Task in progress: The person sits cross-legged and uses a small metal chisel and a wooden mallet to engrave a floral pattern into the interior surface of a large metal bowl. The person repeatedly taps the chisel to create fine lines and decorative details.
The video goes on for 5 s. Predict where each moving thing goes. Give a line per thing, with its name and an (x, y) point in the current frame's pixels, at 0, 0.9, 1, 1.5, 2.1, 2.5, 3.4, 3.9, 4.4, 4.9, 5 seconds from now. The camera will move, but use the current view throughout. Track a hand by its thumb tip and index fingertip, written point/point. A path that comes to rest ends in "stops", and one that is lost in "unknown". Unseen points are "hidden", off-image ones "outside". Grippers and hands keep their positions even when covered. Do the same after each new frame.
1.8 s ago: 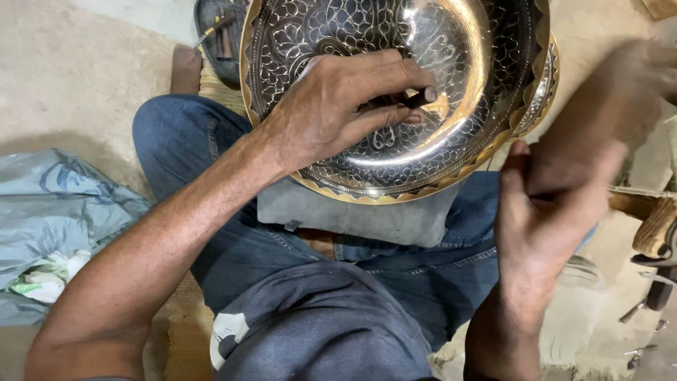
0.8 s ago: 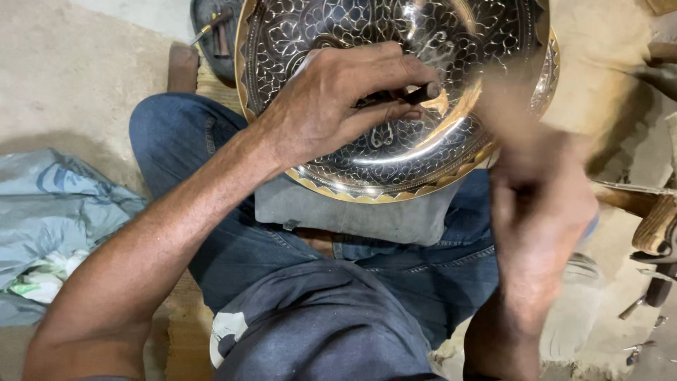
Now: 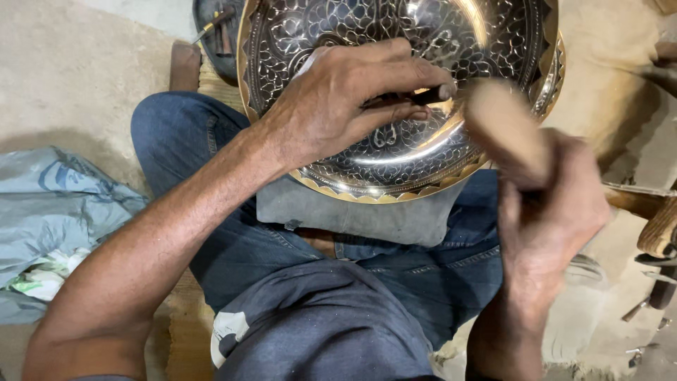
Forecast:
large engraved metal bowl: (398, 58) (398, 58) (398, 58) (398, 58) (398, 58) (398, 58) (398, 58) (388, 64) stops
small metal chisel: (424, 97) (426, 96) (426, 97) (426, 95) (426, 99) (427, 99) (285, 83) (315, 103) (313, 79) (328, 81) (336, 83)
wooden block mallet: (510, 138) (597, 133) (504, 143) (554, 131) (506, 146) (584, 138) (558, 148) (552, 92) (591, 57) (548, 97) (571, 55)
left hand: (415, 117)/(445, 76) (417, 116)/(451, 81) (415, 120)/(451, 82) (414, 120)/(448, 84) (414, 121)/(451, 86) (423, 120)/(459, 83) (337, 70)/(330, 27) (340, 120)/(329, 80) (342, 95)/(334, 59) (356, 104)/(346, 59) (362, 106)/(358, 62)
right hand: (520, 164)/(554, 139) (524, 169)/(537, 167) (524, 166)/(543, 160) (511, 176)/(558, 139) (506, 172)/(544, 145) (507, 170)/(535, 151) (477, 167)/(508, 151) (501, 111)/(539, 107) (521, 92)/(576, 77) (494, 126)/(527, 120) (513, 81)/(557, 83)

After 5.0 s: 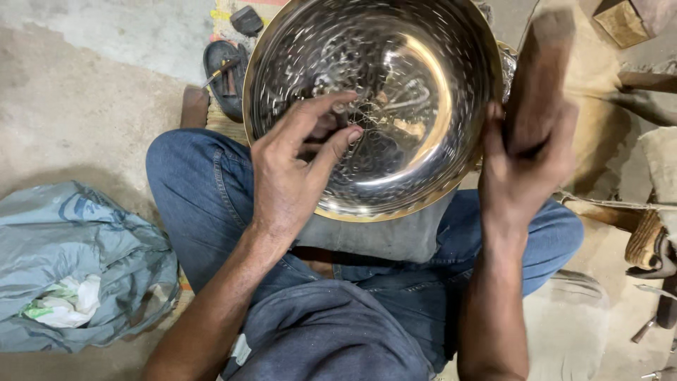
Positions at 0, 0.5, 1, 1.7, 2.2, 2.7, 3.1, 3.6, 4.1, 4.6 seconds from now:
small metal chisel: (331, 116) (388, 142) (396, 143) (396, 143) (399, 144) stops
wooden block mallet: (540, 87) (507, 140) (504, 150) (521, 155) (516, 157) (465, 161) (479, 158) (518, 157) (514, 167) (554, 158)
left hand: (355, 136)/(350, 98) (391, 165)/(407, 136) (394, 160)/(406, 133) (396, 162)/(410, 136) (399, 163)/(411, 136) (398, 159)/(409, 140) (397, 164)/(410, 138) (399, 164)/(417, 139) (396, 165)/(410, 141) (395, 168)/(414, 144)
right hand: (491, 110)/(531, 111) (468, 156)/(495, 150) (480, 177)/(519, 154) (506, 183)/(527, 149) (488, 177)/(526, 150) (491, 188)/(515, 156) (489, 194)/(515, 163) (495, 183)/(528, 165) (499, 193)/(523, 162) (502, 191)/(557, 153)

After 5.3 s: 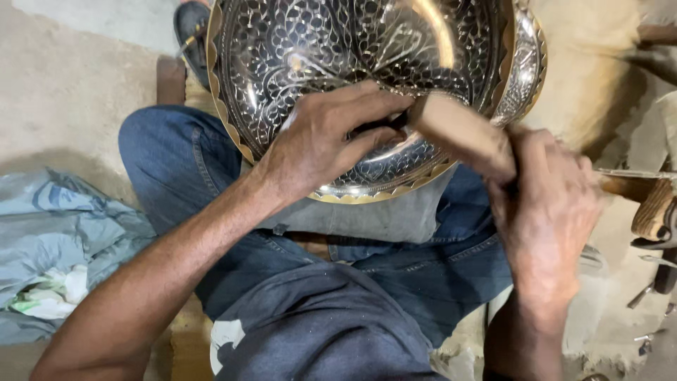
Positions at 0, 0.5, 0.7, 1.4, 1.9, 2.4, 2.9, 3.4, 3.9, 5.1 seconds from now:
wooden block mallet: (465, 137) (464, 141) (462, 139) (492, 132) (484, 135) (466, 142) (468, 138) (483, 141) (487, 146) (516, 141)

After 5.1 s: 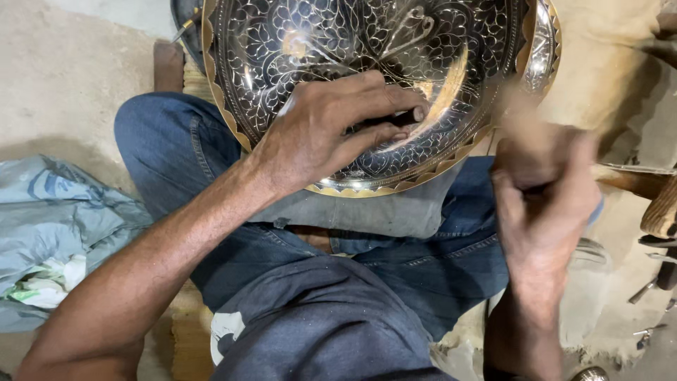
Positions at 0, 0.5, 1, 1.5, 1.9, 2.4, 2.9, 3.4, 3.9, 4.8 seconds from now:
small metal chisel: (403, 119) (405, 115) (401, 98) (404, 107) (398, 111) (402, 106) (405, 105) (405, 102) stops
wooden block mallet: (526, 134) (543, 137) (503, 129) (478, 128) (470, 128) (476, 130) (483, 124) (502, 121) (543, 121) (498, 118)
left hand: (394, 139)/(413, 106) (400, 135)/(418, 99) (402, 114)/(416, 89) (402, 128)/(418, 93) (399, 129)/(415, 96) (401, 126)/(416, 94) (401, 126)/(418, 91) (400, 126)/(418, 94) (399, 120)/(413, 90) (397, 122)/(411, 92)
right hand: (500, 163)/(527, 141) (505, 162)/(533, 130) (494, 160)/(526, 127) (498, 166)/(525, 123) (512, 154)/(538, 131) (507, 158)/(530, 129) (508, 158)/(532, 135) (505, 153)/(543, 123) (505, 152)/(553, 107) (505, 148)/(541, 112)

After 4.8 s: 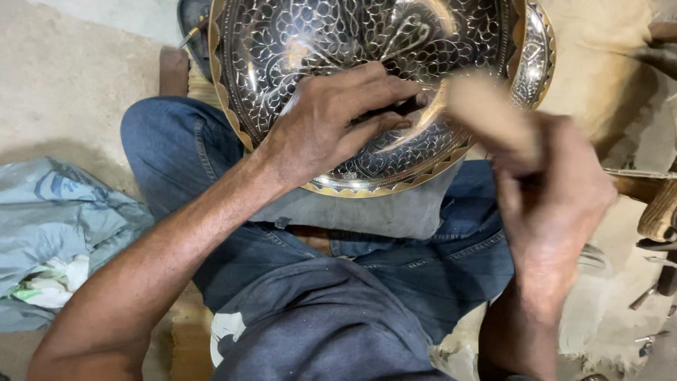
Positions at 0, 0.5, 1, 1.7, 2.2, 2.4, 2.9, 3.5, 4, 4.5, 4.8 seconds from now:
wooden block mallet: (494, 123) (494, 120) (491, 122) (523, 134) (551, 133) (471, 130) (522, 131) (478, 126) (471, 126) (479, 126) (477, 140)
left hand: (395, 126)/(410, 98) (401, 120)/(413, 92) (400, 128)/(415, 98) (398, 125)/(412, 90) (399, 126)/(414, 93) (400, 126)/(415, 93) (401, 128)/(415, 99) (401, 131)/(424, 96) (398, 128)/(421, 93) (399, 127)/(424, 93) (401, 128)/(428, 93)
right hand: (502, 152)/(536, 116) (507, 155)/(536, 133) (513, 157)/(537, 143) (500, 153)/(544, 127) (507, 149)/(544, 131) (492, 149)/(538, 120) (501, 148)/(540, 127) (499, 148)/(523, 133) (505, 157)/(523, 132) (508, 147)/(533, 131) (514, 151)/(536, 132)

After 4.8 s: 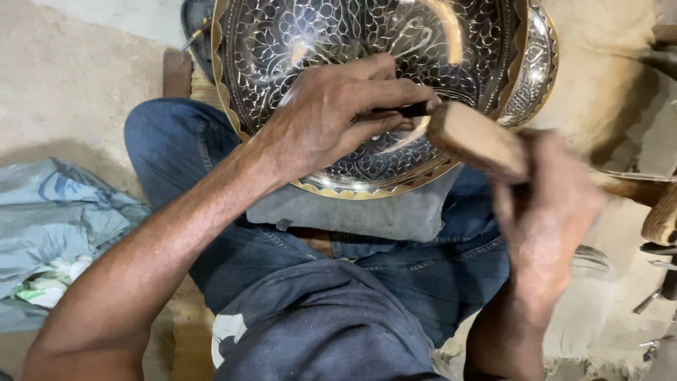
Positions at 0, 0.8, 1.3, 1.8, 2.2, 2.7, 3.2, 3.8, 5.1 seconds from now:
small metal chisel: (415, 109) (404, 102) (403, 101) (405, 95) (407, 99) (406, 99) (409, 100) (403, 103) (416, 104)
wooden block mallet: (479, 143) (599, 115) (598, 161) (480, 123) (484, 117) (609, 123) (582, 127) (470, 127) (492, 141)
left hand: (403, 130)/(430, 96) (399, 121)/(416, 89) (400, 119)/(412, 89) (404, 117)/(420, 85) (403, 121)/(419, 89) (402, 120)/(418, 88) (402, 121)/(420, 88) (401, 123)/(420, 93) (401, 124)/(428, 90)
right hand: (516, 153)/(538, 135) (522, 150)/(589, 124) (553, 134)/(603, 119) (484, 160)/(531, 105) (493, 158)/(525, 128) (521, 156)/(600, 116) (509, 157)/(551, 133) (503, 158)/(523, 134) (487, 159)/(523, 136)

